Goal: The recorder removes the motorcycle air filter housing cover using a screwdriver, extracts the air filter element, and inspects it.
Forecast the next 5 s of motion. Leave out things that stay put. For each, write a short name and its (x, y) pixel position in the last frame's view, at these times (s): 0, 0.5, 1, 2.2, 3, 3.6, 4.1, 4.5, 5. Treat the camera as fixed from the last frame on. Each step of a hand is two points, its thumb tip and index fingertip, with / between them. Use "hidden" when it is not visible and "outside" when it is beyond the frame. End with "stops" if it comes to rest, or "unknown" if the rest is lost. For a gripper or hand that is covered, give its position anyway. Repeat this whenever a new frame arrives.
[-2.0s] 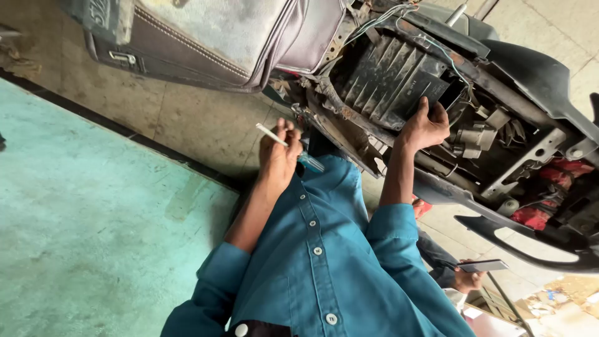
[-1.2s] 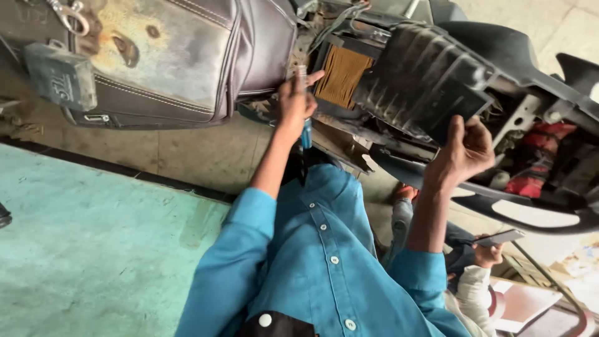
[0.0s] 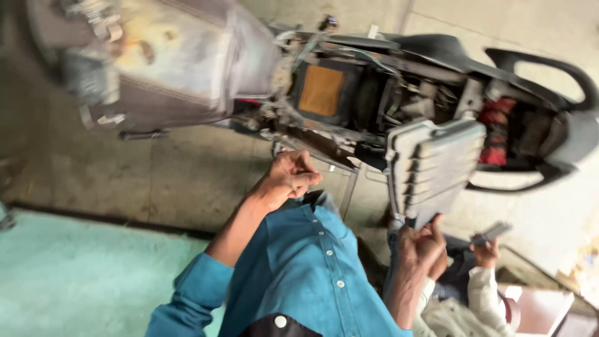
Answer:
black ribbed air filter housing cover: (434, 168) (430, 188) (430, 185) (316, 199) (334, 201) stops
orange pleated air filter with black frame and mesh back: (322, 91) (322, 91) (322, 91) (322, 91) (322, 91) (322, 91) (322, 91) (322, 91) (318, 65)
screwdriver with teal handle: hidden hidden hidden hidden (281, 185) (272, 193) (274, 191) (275, 189) (283, 189)
left hand: (317, 177)/(304, 175) (407, 174)/(411, 170) (422, 185)/(417, 189) (273, 163)/(276, 165) (292, 173)/(294, 171) (283, 176)/(285, 176) (283, 173)/(285, 174) (284, 171)/(285, 171) (292, 169)/(295, 169)
right hand: (441, 216)/(433, 207) (459, 240)/(458, 226) (469, 237)/(471, 229) (315, 201)/(316, 199) (353, 142)/(354, 136) (352, 69)/(355, 71) (334, 73)/(346, 66) (344, 69)/(356, 59) (340, 65)/(349, 66)

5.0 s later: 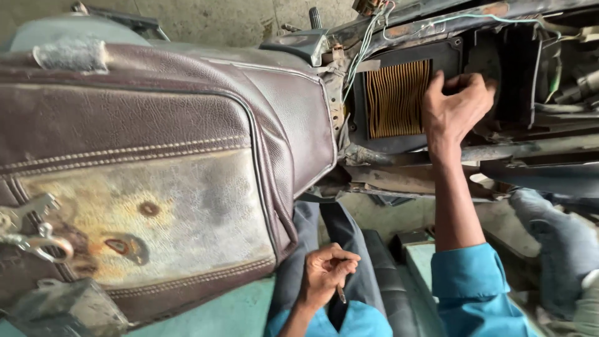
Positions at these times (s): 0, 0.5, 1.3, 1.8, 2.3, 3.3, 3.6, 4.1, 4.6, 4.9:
orange pleated air filter with black frame and mesh back: (401, 99) (420, 122) (426, 139) (517, 142) (440, 201) (397, 235) (405, 194) (422, 191) (467, 231) (461, 243)
screwdriver with teal handle: (341, 294) (351, 313) (369, 307) (376, 311) (390, 320) (394, 260) (368, 234) (391, 237) (414, 240) (426, 242)
left hand: (353, 260)/(356, 256) (371, 281)/(372, 277) (387, 278)/(388, 274) (396, 278)/(395, 273) (410, 290)/(411, 284) (406, 250)/(406, 247) (374, 229)/(375, 228) (351, 209)/(354, 208) (444, 230)/(443, 218) (438, 235)/(434, 233)
right hand: (437, 76)/(456, 83) (477, 98)/(491, 80) (476, 94)/(506, 92) (583, 150)/(590, 139) unknown

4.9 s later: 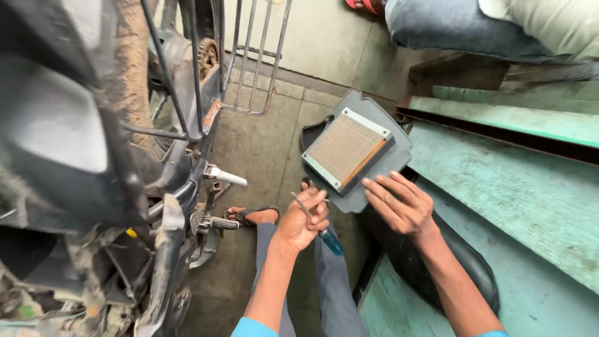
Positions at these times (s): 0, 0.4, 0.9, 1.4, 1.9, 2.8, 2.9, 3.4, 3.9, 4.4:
orange pleated air filter with black frame and mesh back: (350, 150) (356, 160) (354, 166) (345, 165) (334, 186) (328, 187) (329, 188) (337, 190) (346, 186) (349, 184)
screwdriver with teal handle: (318, 227) (315, 225) (318, 239) (316, 244) (333, 261) (318, 261) (320, 263) (332, 279) hidden hidden
left hand: (319, 191)/(313, 199) (328, 207)/(329, 214) (325, 215)/(326, 214) (321, 217)/(327, 220) (326, 232)/(328, 237) (316, 232)/(316, 250) (316, 234)/(318, 250) (328, 243)/(327, 254) (322, 235)/(328, 241) (320, 233)/(321, 245)
right hand: (374, 195)/(370, 188) (409, 198)/(435, 171) (381, 179)/(392, 155) (361, 197)/(385, 174) (344, 245)/(346, 208) (346, 272)/(349, 230) (347, 267)/(351, 230) (358, 240)/(368, 232) (352, 241)/(352, 233) (355, 249)/(343, 241)

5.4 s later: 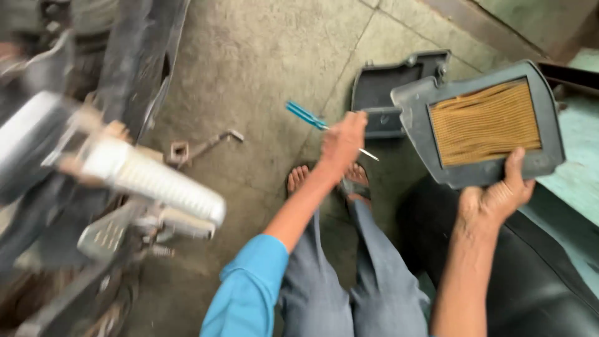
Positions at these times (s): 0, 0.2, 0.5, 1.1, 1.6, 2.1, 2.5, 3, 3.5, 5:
orange pleated air filter with black frame and mesh back: (484, 124) (460, 132) (451, 147) (329, 129) (339, 149) (350, 192) (348, 189) (345, 194) (345, 197) (358, 173)
screwdriver with teal handle: (326, 128) (340, 115) (309, 231) stops
left hand: (360, 125)/(361, 119) (371, 124)/(372, 117) (364, 121)/(372, 101) (301, 132)/(307, 112) (314, 172)/(304, 141) (351, 211)/(331, 179) (350, 210)/(315, 183) (332, 200)/(307, 198) (329, 205)/(304, 202) (349, 197)/(301, 176)
right hand: (519, 152)/(529, 143) (486, 155)/(500, 144) (473, 171)/(486, 166) (328, 173)/(319, 170) (366, 179)/(388, 135) (357, 204)/(378, 172) (360, 197)/(369, 193) (363, 210)/(374, 215) (357, 199)/(373, 200) (405, 151)/(433, 121)

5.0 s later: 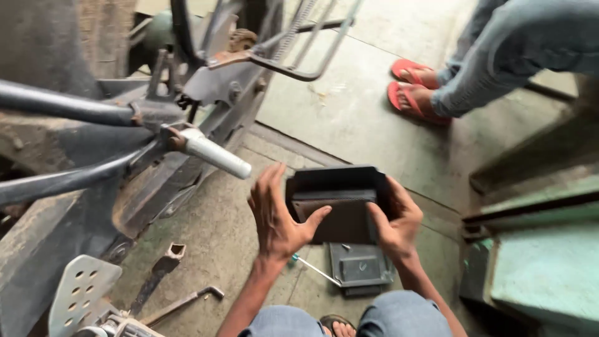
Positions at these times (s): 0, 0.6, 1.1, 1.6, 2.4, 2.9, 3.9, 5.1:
orange pleated air filter with black frame and mesh back: (335, 206) (321, 207) (317, 222) (295, 219) (286, 181) (281, 185) (286, 187) (343, 123)
left hand: (329, 202)/(288, 171) (306, 192)/(282, 196) (292, 245)/(275, 219) (268, 233)/(259, 219) (269, 195)/(255, 177) (270, 201)/(254, 178) (271, 200)/(254, 179) (266, 274)/(270, 268)
right hand: (371, 203)/(384, 175) (377, 203)/(367, 176) (342, 232)/(339, 208) (311, 261)/(320, 199) (303, 216)/(311, 183) (297, 224)/(306, 193) (302, 218)/(318, 192) (357, 153)/(355, 154)

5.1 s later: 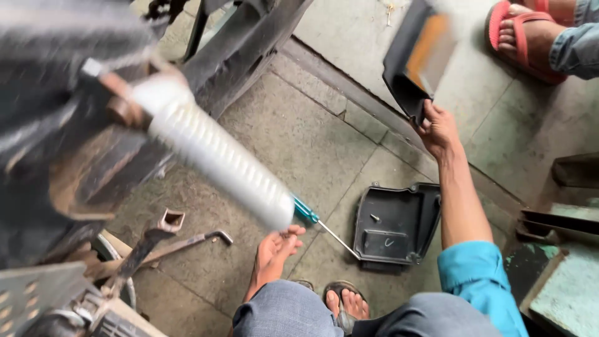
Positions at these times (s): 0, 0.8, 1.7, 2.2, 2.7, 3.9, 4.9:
orange pleated air filter with black frame and mesh back: (419, 54) (431, 32) (370, 71) (373, 145) (341, 188) (352, 171) (347, 99)
left hand: (291, 235)/(296, 226) (302, 240)/(305, 239) (306, 251)/(307, 241) (308, 195)/(288, 156) (309, 208)/(308, 188) (360, 270)/(388, 256) (272, 232)/(274, 215)
right hand: (426, 102)/(422, 102) (429, 81)/(426, 89) (386, 112)/(385, 118) (400, 194)/(398, 200) (384, 215)/(425, 173) (362, 221)/(377, 177) (369, 105)/(369, 113)

